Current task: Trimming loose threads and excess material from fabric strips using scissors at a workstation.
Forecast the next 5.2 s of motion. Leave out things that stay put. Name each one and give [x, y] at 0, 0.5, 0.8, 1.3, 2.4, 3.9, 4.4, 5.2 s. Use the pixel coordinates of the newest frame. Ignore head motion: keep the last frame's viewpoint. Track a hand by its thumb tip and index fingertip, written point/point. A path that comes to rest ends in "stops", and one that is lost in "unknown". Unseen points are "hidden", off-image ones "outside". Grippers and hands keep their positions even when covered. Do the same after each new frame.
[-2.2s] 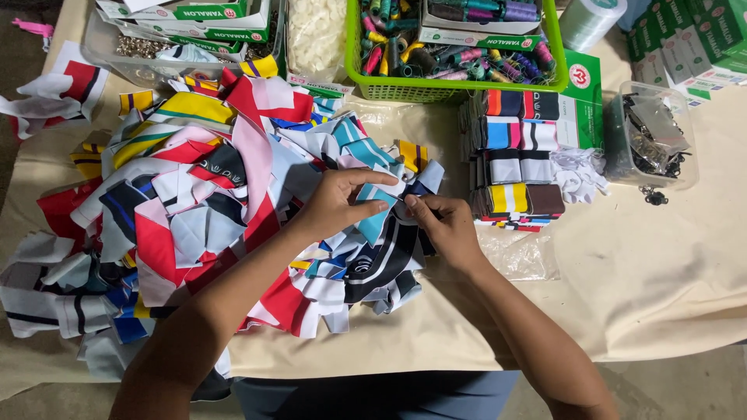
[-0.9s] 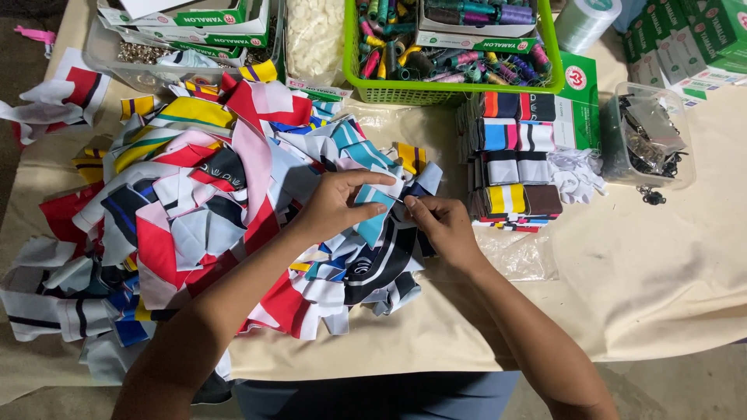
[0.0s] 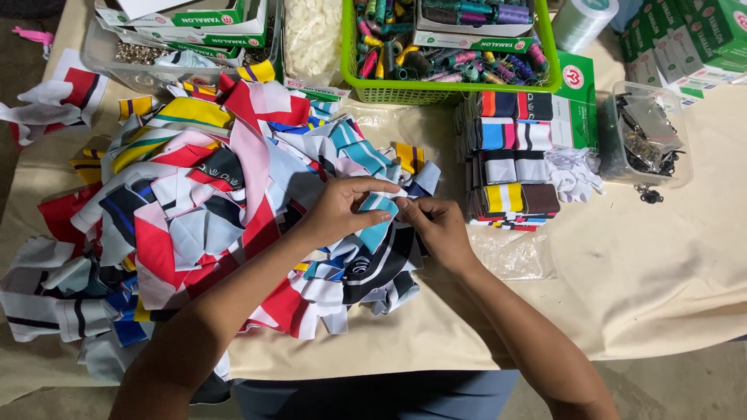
small black thread snips: [398, 202] [399, 202] [398, 202] [398, 202] [399, 203] [397, 204] [398, 207] [434, 191]
small white fabric offcut: hidden hidden hidden hidden hidden [406, 195] [408, 200] [399, 181]
left hand: [392, 213]/[403, 187] [394, 215]/[404, 184] [393, 215]/[403, 183] [393, 215]/[403, 183] [396, 216]/[408, 179] [396, 226]/[410, 185] [398, 230]/[412, 185] [397, 225]/[408, 158]
right hand: [398, 193]/[400, 225] [402, 190]/[406, 229] [402, 193]/[400, 228] [400, 193]/[402, 227] [401, 191]/[405, 228] [398, 196]/[411, 234] [396, 200]/[411, 236] [414, 189]/[408, 190]

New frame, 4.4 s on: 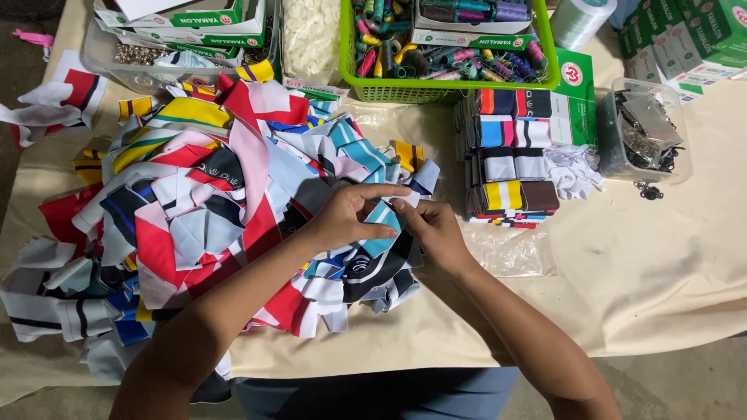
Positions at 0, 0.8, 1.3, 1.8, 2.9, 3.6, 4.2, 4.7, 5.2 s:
teal fabric strip with white stripes: [378, 218] [373, 214] [378, 213] [378, 202] [358, 174] [377, 191] [333, 167] [323, 167] [346, 174]
small black thread snips: [397, 207] [433, 190] [567, 163] [465, 208] [410, 219] [451, 205] [460, 204] [474, 187] [478, 186]
small white fabric offcut: [407, 199] [398, 181] hidden hidden hidden hidden hidden hidden hidden
left hand: [397, 230]/[411, 185] [396, 224]/[406, 158] [395, 225]/[393, 169] [391, 217]/[386, 169] [389, 235]/[394, 212] [352, 198]/[357, 179] [228, 116]/[240, 135] [188, 107]/[204, 114] [289, 130]/[292, 138]
right hand: [395, 199]/[410, 236] [413, 189]/[407, 190] [543, 146]/[541, 155] [434, 194]/[434, 168] [389, 225]/[389, 227] [436, 200]/[437, 182] [427, 197]/[422, 192] [443, 187]/[434, 181] [444, 191]/[438, 182]

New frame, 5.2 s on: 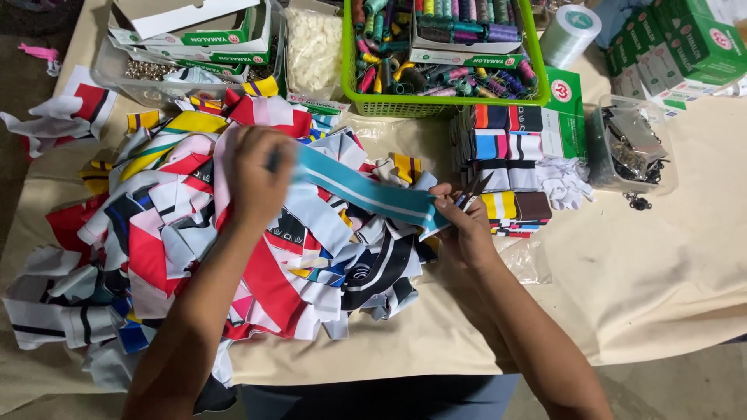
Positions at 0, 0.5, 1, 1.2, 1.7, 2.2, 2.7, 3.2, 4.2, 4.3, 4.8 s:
small black thread snips: [470, 195] [406, 230] [420, 218] [420, 218] [425, 215] [444, 203] [441, 199] [432, 203] stops
left hand: [289, 141]/[292, 148] [395, 253]/[404, 204] [388, 227]/[380, 231] [389, 224]/[381, 229] [390, 219]/[370, 235] [410, 186]/[394, 209] [411, 191]/[390, 213] [410, 201]/[386, 218] [405, 207]/[405, 204] stops
right hand: [438, 200]/[432, 191] [384, 241]/[394, 228] [387, 230]/[393, 219] [390, 230]/[399, 230] [394, 219]/[403, 228] [418, 197]/[419, 203] [413, 196]/[417, 206] [410, 203]/[412, 217] stops

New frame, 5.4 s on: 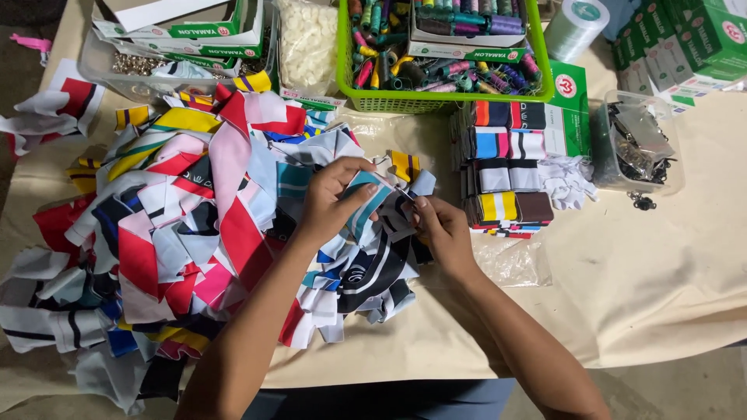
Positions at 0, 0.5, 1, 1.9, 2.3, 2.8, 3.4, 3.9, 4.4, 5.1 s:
left hand: [379, 189]/[380, 170] [387, 194]/[395, 175] [387, 197]/[396, 180] [390, 202]/[400, 181] [389, 202]/[401, 182] [391, 205]/[403, 182] [385, 195]/[396, 172] [387, 197]/[396, 173] [390, 199]/[400, 176] [390, 200]/[401, 177]
right hand: [416, 196]/[407, 225] [413, 196]/[414, 229] [412, 195]/[413, 231] [413, 194]/[421, 237] stops

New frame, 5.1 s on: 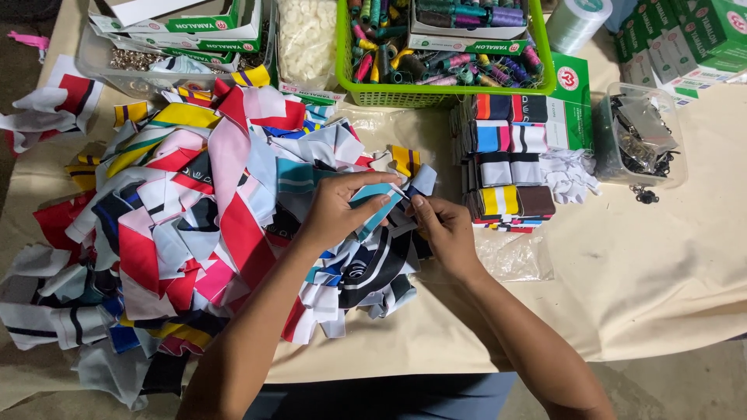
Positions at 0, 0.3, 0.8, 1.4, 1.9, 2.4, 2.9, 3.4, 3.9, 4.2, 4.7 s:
right hand: [414, 192]/[417, 234] [411, 198]/[409, 230] [415, 189]/[415, 232] [414, 192]/[414, 233] [414, 192]/[420, 235] [414, 192]/[419, 237] [413, 196]/[409, 230] [415, 195]/[405, 223] stops

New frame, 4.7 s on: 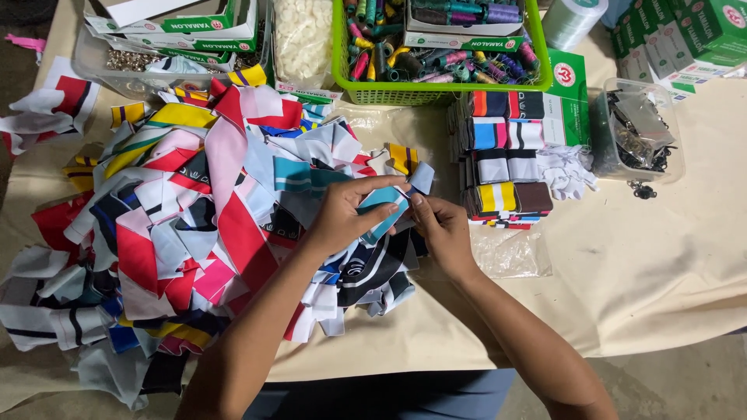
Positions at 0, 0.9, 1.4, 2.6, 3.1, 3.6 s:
right hand: [415, 193]/[401, 221] [414, 189]/[414, 231] [414, 190]/[420, 235] [416, 192]/[422, 238] [416, 193]/[417, 236] [424, 187]/[411, 223]

